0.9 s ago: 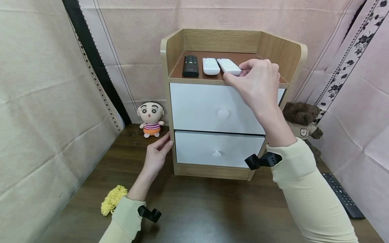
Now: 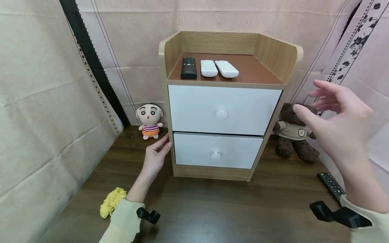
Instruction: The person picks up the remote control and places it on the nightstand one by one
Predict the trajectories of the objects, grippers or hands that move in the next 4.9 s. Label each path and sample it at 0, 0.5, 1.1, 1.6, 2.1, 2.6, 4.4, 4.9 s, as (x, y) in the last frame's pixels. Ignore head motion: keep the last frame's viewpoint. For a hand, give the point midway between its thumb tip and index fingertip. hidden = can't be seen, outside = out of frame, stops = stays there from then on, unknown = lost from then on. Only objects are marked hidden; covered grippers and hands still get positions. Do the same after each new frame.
right hand: (303, 93) (328, 130) (360, 173) (362, 192) unknown

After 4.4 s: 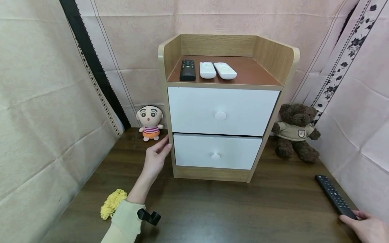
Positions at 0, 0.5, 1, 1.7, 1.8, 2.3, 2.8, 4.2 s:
long black remote control: hidden hidden (336, 188) (328, 164) (327, 161) (330, 144) (337, 128) (276, 66)

